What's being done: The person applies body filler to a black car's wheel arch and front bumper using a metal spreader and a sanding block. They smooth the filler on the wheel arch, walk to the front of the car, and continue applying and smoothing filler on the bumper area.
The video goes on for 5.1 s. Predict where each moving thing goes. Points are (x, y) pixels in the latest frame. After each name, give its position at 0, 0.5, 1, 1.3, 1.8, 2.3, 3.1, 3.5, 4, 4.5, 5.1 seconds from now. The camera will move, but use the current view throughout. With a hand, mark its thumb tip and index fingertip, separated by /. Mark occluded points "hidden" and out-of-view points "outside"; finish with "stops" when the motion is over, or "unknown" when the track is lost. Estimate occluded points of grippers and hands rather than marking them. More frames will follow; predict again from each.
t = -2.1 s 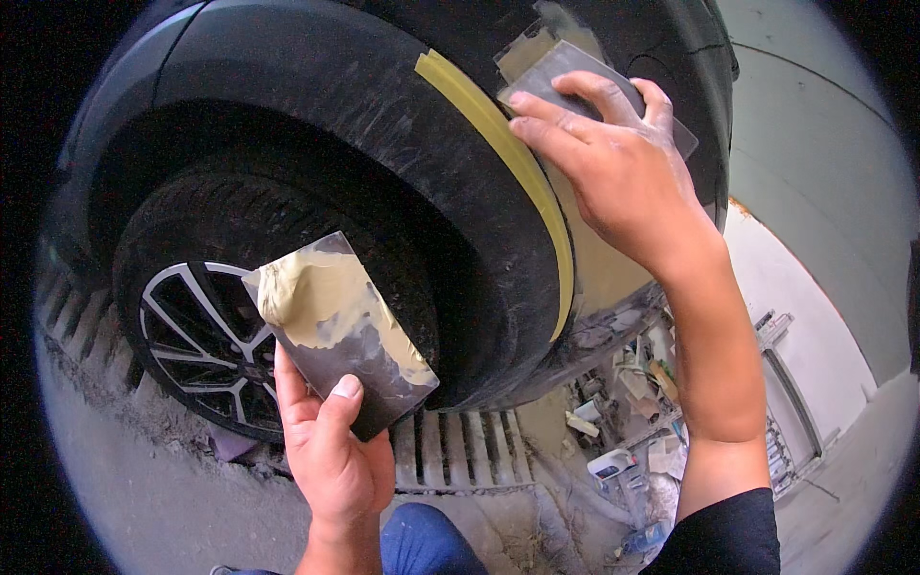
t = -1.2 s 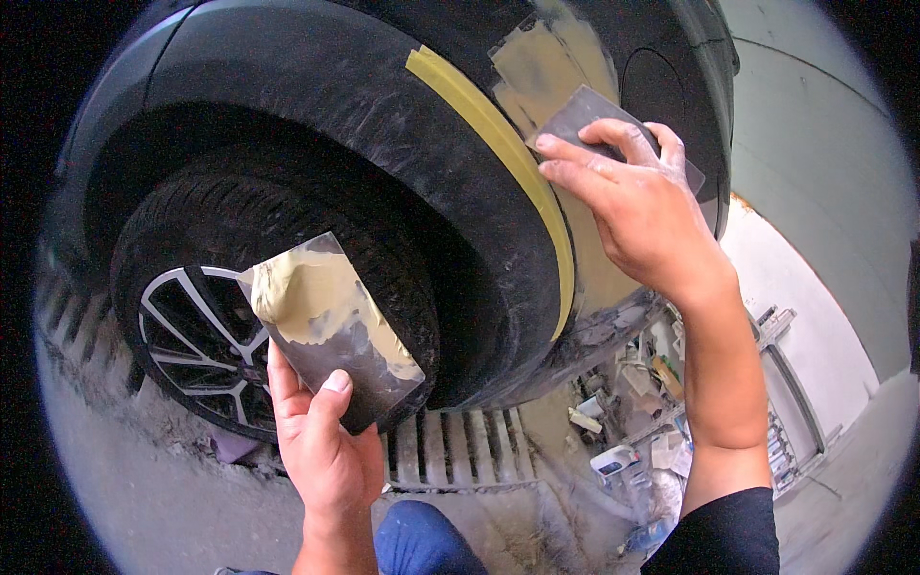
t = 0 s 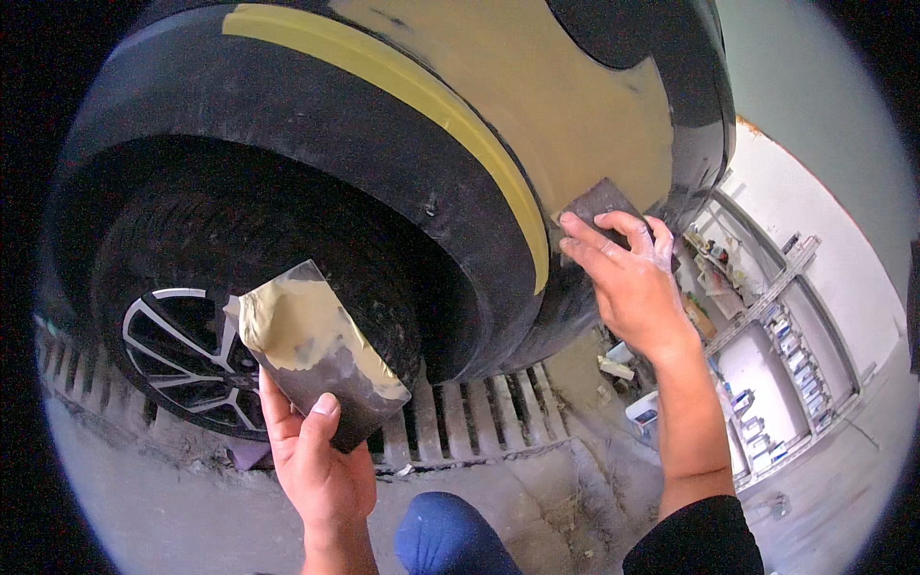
metal plate with lump of filler: (319, 352) (420, 418) (558, 400) (795, 226) (887, 157) hidden hidden hidden hidden hidden hidden
metal filler spreader: (611, 223) (563, 441) (616, 471) (723, 357) (885, 345) (861, 285) hidden hidden hidden (863, 121) hidden
left hand: (324, 403)/(274, 336) (429, 464)/(369, 388) (644, 444)/(442, 336) (873, 236)/(696, 148) unknown
right hand: (599, 271)/(571, 246) (550, 471)/(543, 442) (630, 462)/(597, 450) (735, 346)/(694, 339) (878, 299)/(805, 237) (854, 259)/(784, 203) unknown

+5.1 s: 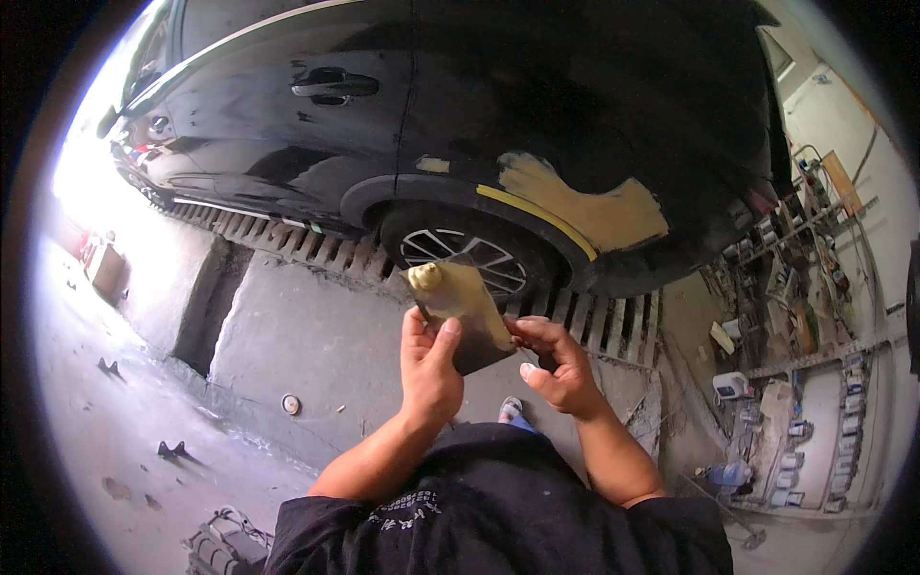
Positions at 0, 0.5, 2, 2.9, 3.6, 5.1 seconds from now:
metal plate with lump of filler: (461, 313) (483, 325) (469, 380) (448, 394) (471, 394) (342, 373)
metal filler spreader: (529, 345) (536, 377) (508, 340) (499, 373) (527, 377) (409, 319)
left hand: (452, 321)/(442, 298) (472, 323)/(477, 304) (464, 334)/(458, 326) (436, 337)/(430, 357) (475, 343)/(475, 349) (321, 333)/(327, 347)
right hand: (525, 368)/(516, 324) (552, 380)/(541, 326) (512, 345)/(495, 302) (504, 370)/(483, 327) (527, 374)/(506, 337) (416, 318)/(409, 270)

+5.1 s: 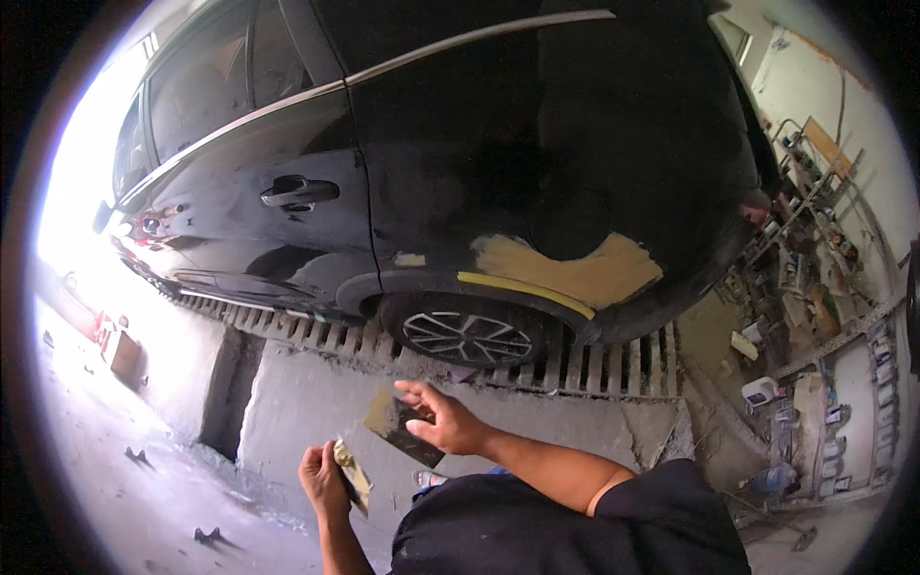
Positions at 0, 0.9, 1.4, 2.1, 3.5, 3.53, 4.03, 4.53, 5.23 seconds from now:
metal plate with lump of filler: (352, 476) (221, 401) (158, 386) (114, 374) (103, 335) (101, 334) (97, 317) (95, 309) (89, 287)
metal filler spreader: (404, 427) (244, 376) (175, 368) (136, 339) (107, 309) (106, 309) (101, 306) (98, 299) (93, 277)
left hand: (328, 441)/(335, 453) (214, 408)/(214, 395) (158, 393)/(152, 394) (113, 378)/(111, 377) (97, 337)/(100, 338) (96, 335)/(99, 336) (96, 312)/(98, 315) (93, 307)/(95, 307) (88, 289)/(88, 288)
right hand: (411, 425)/(398, 380) (259, 383)/(233, 352) (189, 372)/(162, 361) (141, 338)/(133, 331) (106, 306)/(108, 301) (105, 306)/(107, 301) (101, 305)/(100, 302) (97, 298)/(98, 296) (93, 277)/(94, 268)

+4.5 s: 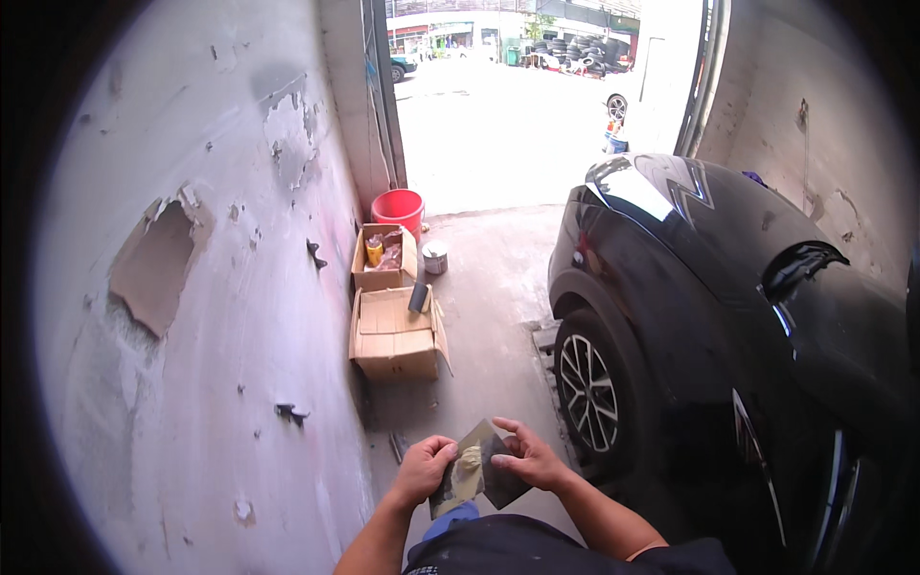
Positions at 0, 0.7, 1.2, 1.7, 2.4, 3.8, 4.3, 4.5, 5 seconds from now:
metal plate with lump of filler: (459, 479) (453, 255) (473, 194) (468, 155) (489, 124) (528, 120) (556, 121) (565, 119) (572, 116)
metal filler spreader: (497, 464) (495, 263) (494, 193) (484, 152) (503, 129) (552, 121) (567, 123) (573, 126) (589, 120)
left hand: (452, 444)/(457, 449) (447, 255)/(447, 248) (472, 195)/(469, 190) (468, 156)/(467, 153) (488, 124)/(486, 123) (528, 113)/(527, 117) (563, 117)/(563, 120) (571, 115)/(570, 119) (578, 112)/(575, 116)
right hand: (494, 459)/(492, 420) (498, 264)/(517, 239) (496, 200)/(504, 174) (486, 158)/(492, 139) (507, 138)/(507, 120) (552, 119)/(560, 120) (565, 121)/(569, 119) (572, 124)/(578, 123) (589, 117)/(599, 119)

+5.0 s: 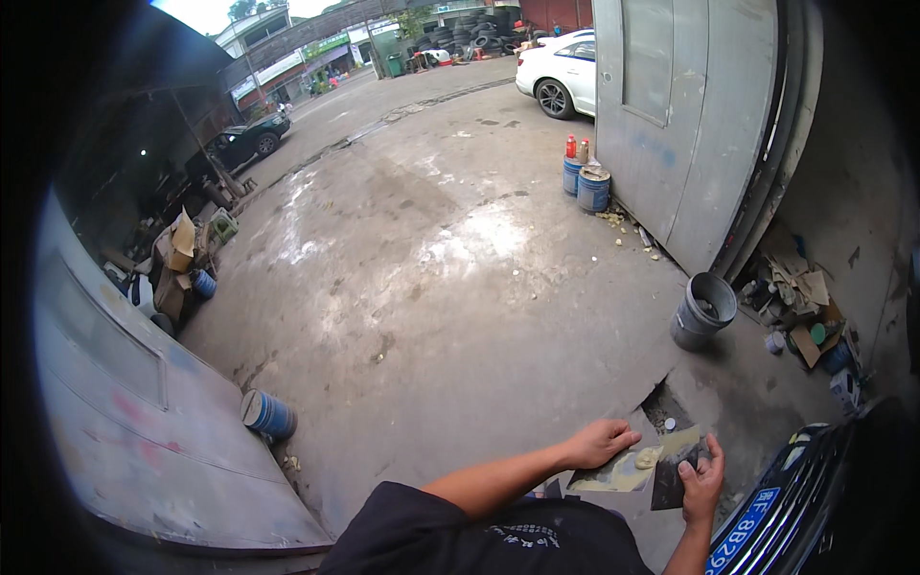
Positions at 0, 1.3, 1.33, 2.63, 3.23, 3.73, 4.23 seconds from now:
metal plate with lump of filler: (618, 469) (756, 315) (758, 309) (815, 285) (840, 354) (815, 375) (779, 425)
metal filler spreader: (678, 467) (780, 314) (779, 308) (834, 327) (827, 378) (795, 399) (785, 459)
left hand: (637, 436)/(624, 446) (751, 309)/(754, 307) (752, 304)/(755, 302) (812, 279)/(814, 279) (843, 349)/(843, 354) (819, 374)/(818, 377) (783, 424)/(782, 428)
right hand: (680, 467)/(707, 437) (769, 329)/(783, 306) (769, 322)/(783, 299) (836, 326)/(835, 328) (828, 374)/(828, 390) (796, 391)/(796, 408) (778, 445)/(788, 456)

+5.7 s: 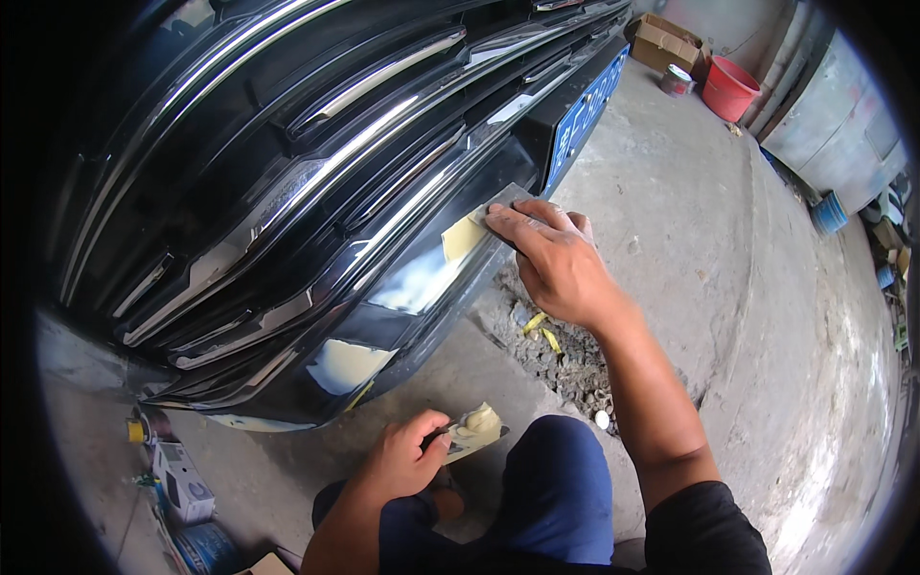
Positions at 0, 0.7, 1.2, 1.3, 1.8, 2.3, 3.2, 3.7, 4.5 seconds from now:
metal plate with lump of filler: (469, 434) (463, 431) (439, 434) (436, 433) (430, 435) (431, 438) (428, 436) (424, 434) (418, 431)
metal filler spreader: (510, 213) (490, 257) (472, 269) (450, 264) (442, 273) (454, 280) (469, 273) (466, 269) (471, 276)
left hand: (448, 438)/(447, 423) (440, 435)/(439, 422) (418, 439)/(415, 426) (416, 440)/(413, 427) (410, 443)/(409, 432) (412, 446)/(410, 435) (407, 444)/(406, 433) (403, 441)/(398, 431) (393, 439)/(393, 427)
right hand: (540, 262)/(496, 224) (513, 313)/(471, 276) (497, 323)/(448, 293) (480, 322)/(426, 292) (460, 334)/(415, 310) (469, 335)/(418, 316) (475, 326)/(437, 310) (469, 325)/(434, 310) (479, 330)/(445, 314)

